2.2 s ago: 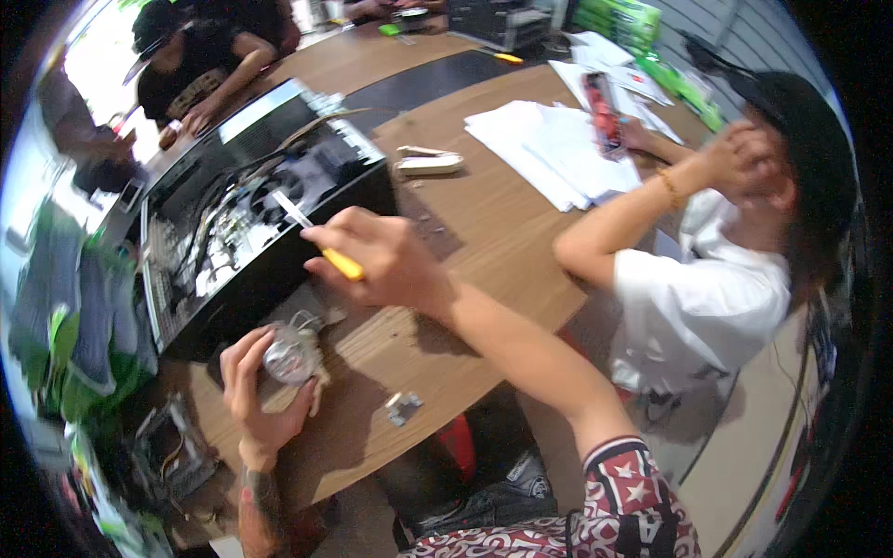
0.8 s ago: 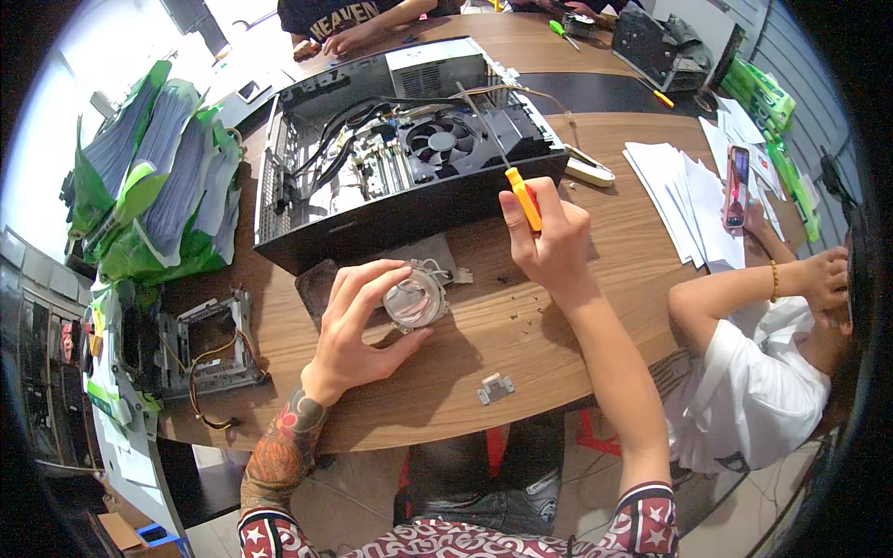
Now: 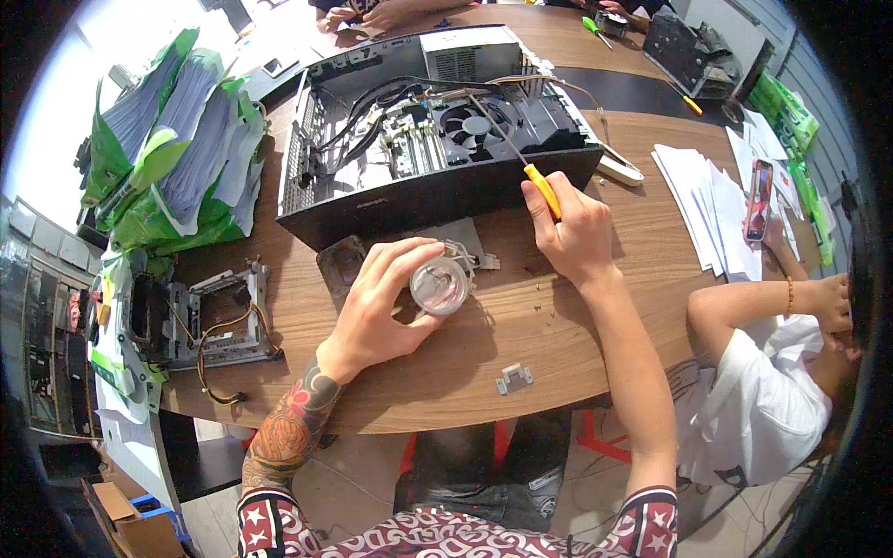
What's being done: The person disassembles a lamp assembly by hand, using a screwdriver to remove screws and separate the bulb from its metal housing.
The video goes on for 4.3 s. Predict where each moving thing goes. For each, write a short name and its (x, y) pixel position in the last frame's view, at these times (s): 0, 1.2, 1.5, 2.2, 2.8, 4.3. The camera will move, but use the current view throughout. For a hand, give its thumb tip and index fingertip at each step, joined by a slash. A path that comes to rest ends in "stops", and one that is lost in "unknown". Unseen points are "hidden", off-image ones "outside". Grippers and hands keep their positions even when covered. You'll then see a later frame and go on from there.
left hand: (438, 307)/(439, 247) (440, 311)/(435, 241) (438, 301)/(418, 235) (438, 302)/(426, 235) (438, 305)/(421, 233) (438, 309)/(416, 234)

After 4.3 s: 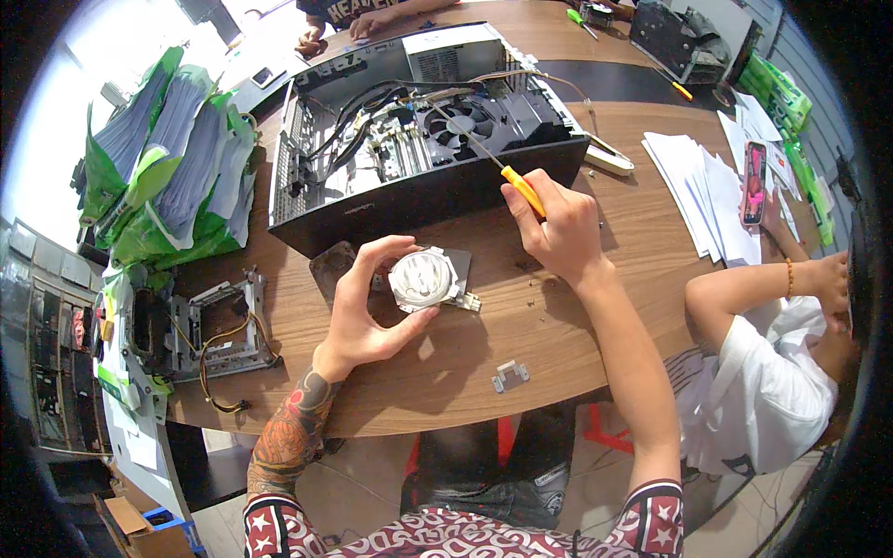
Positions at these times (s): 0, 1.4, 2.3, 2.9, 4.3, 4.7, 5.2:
left hand: (431, 310)/(405, 237) (431, 317)/(427, 248) (433, 311)/(422, 243) (431, 313)/(422, 242) (423, 304)/(400, 234) (425, 307)/(406, 238) (422, 305)/(395, 234)

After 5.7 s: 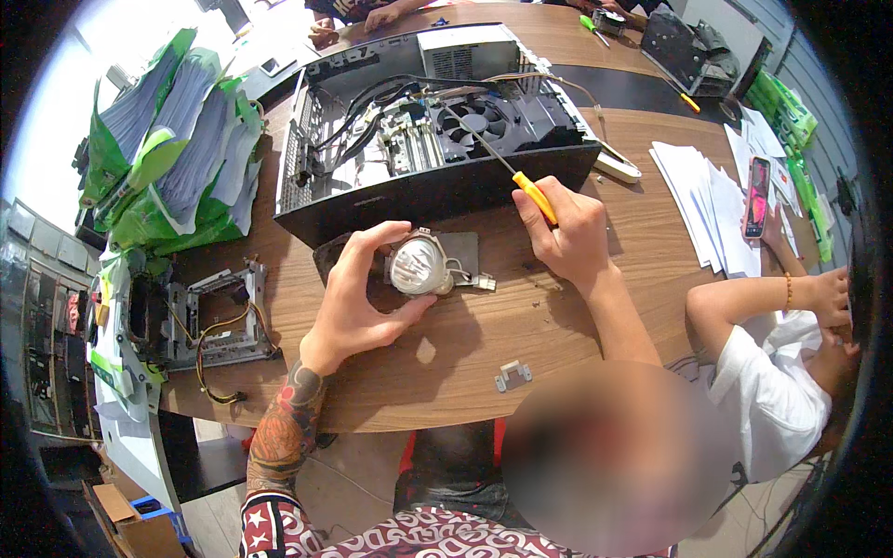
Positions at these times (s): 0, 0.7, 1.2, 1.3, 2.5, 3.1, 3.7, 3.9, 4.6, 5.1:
reflector lamp bulb with wires: (420, 265) (414, 286) (419, 282) (425, 272) (423, 277) (424, 281) (432, 299) (439, 296) (442, 305) (438, 308)
left hand: (425, 298)/(404, 223) (436, 312)/(424, 238) (433, 308)/(423, 237) (431, 307)/(417, 234) (426, 310)/(422, 236) (411, 310)/(435, 240) (420, 319)/(449, 256) (428, 324)/(453, 259) stops

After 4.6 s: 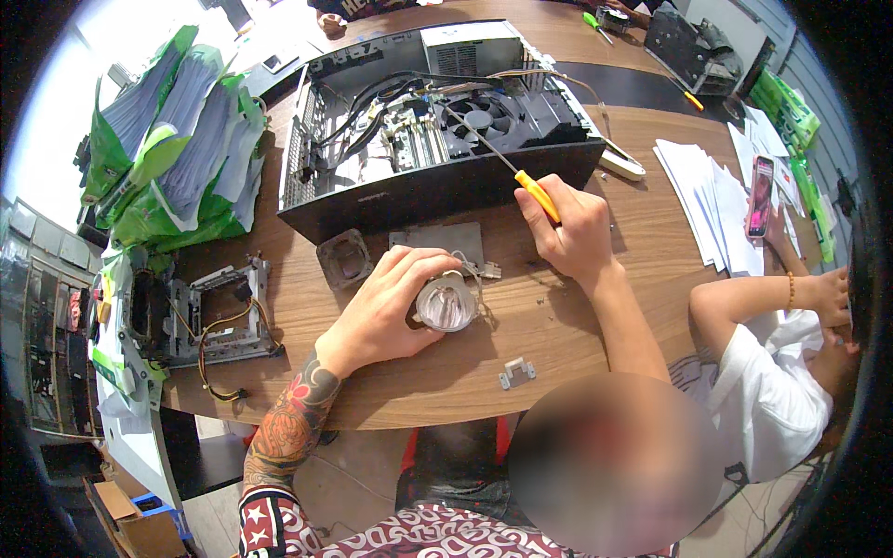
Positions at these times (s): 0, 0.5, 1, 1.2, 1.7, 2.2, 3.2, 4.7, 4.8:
yellow-handled screwdriver: (515, 170) (514, 170) (515, 170) (516, 169) (516, 170) (518, 168) (526, 164) (492, 238) (488, 237)
reflector lamp bulb with wires: (446, 301) (442, 304) (439, 314) (441, 315) (443, 314) (445, 312) (442, 294) (453, 281) (454, 280)
left hand: (437, 324)/(458, 262) (436, 325)/(459, 260) (440, 343)/(467, 274) (437, 339)/(453, 271) (415, 330)/(436, 284) (418, 318)/(431, 300) (418, 278)/(414, 268) (428, 281)/(421, 269) (426, 282)/(419, 270)
right hand: (516, 196)/(536, 196) (519, 193)/(534, 195) (518, 194)/(536, 198) (519, 195)/(537, 198) (518, 196)/(538, 198) (520, 195)/(538, 197) (534, 186)/(523, 193) (478, 289)/(492, 282) (478, 288)/(490, 279)

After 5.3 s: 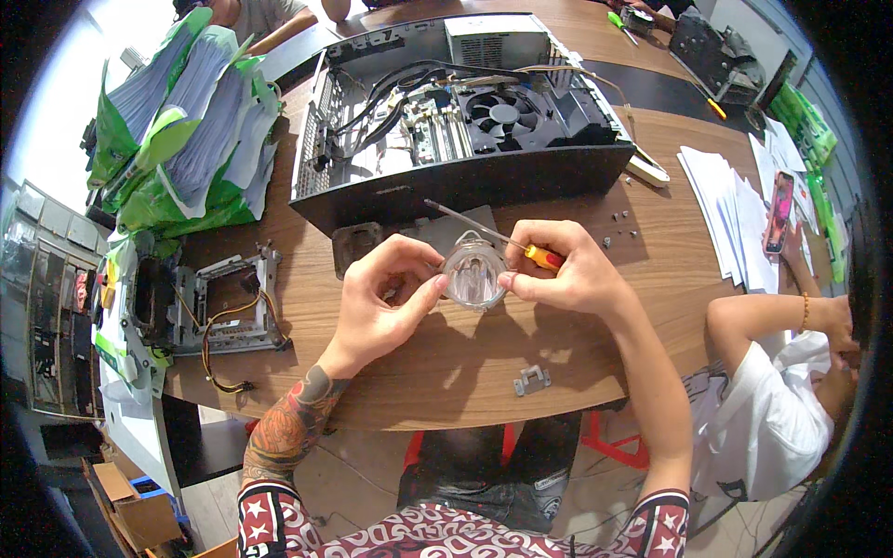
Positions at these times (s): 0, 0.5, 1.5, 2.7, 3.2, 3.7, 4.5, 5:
yellow-handled screwdriver: (508, 240) (501, 258) (499, 254) (498, 240) (505, 243) (506, 248) (498, 260) (489, 272)
reflector lamp bulb with wires: (474, 275) (472, 281) (472, 288) (474, 281) (478, 282) (480, 284) (471, 264) (466, 244)
left hand: (443, 279)/(435, 261) (438, 285)/(434, 268) (445, 284)/(440, 270) (447, 281)/(441, 264) (449, 286)/(443, 266) (452, 289)/(446, 267) (436, 275)/(436, 258) (424, 276)/(438, 268)
right hand: (504, 284)/(519, 272) (500, 302)/(514, 285) (498, 300)/(512, 286) (499, 282)/(515, 269) (502, 286)/(518, 272) (506, 290)/(515, 276) (502, 293)/(512, 276) (505, 274)/(512, 265)

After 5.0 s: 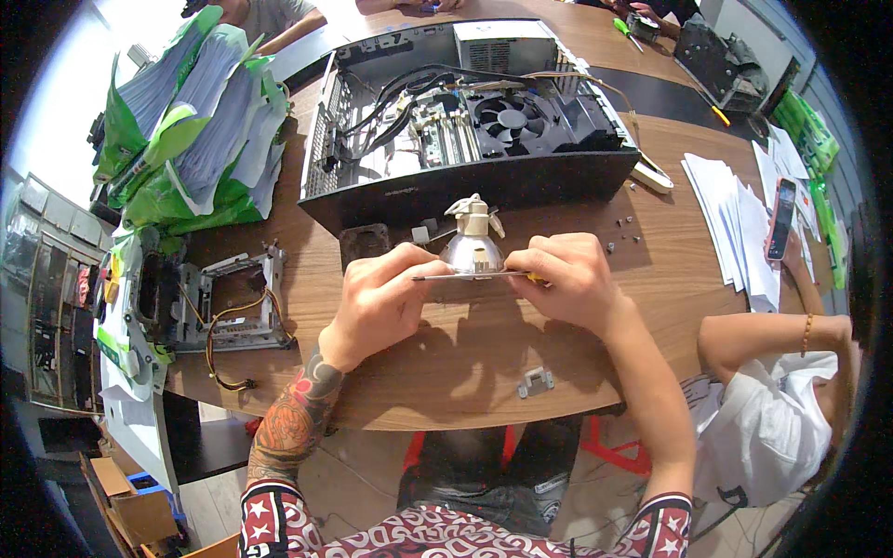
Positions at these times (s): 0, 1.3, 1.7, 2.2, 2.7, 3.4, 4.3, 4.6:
yellow-handled screwdriver: (495, 275) (544, 268) (575, 251) (565, 214) (563, 218) (567, 212) stops
reflector lamp bulb with wires: (473, 247) (497, 281) stops
square metal lamp housing: (364, 244) (364, 244) (364, 244) (364, 244) (364, 244) (370, 250) (388, 244) (411, 255)
left hand: (431, 277)/(445, 269) (460, 322)/(482, 314) (464, 327)/(482, 317) (461, 293)/(460, 277) (461, 289)/(462, 281) (367, 240)/(362, 233) (393, 262)/(366, 234) (396, 277)/(380, 218)
right hand: (511, 276)/(518, 268) (565, 266)/(557, 255) (588, 254)/(592, 245) (569, 226)/(584, 224) (566, 228)/(579, 224) (570, 222)/(583, 221) stops

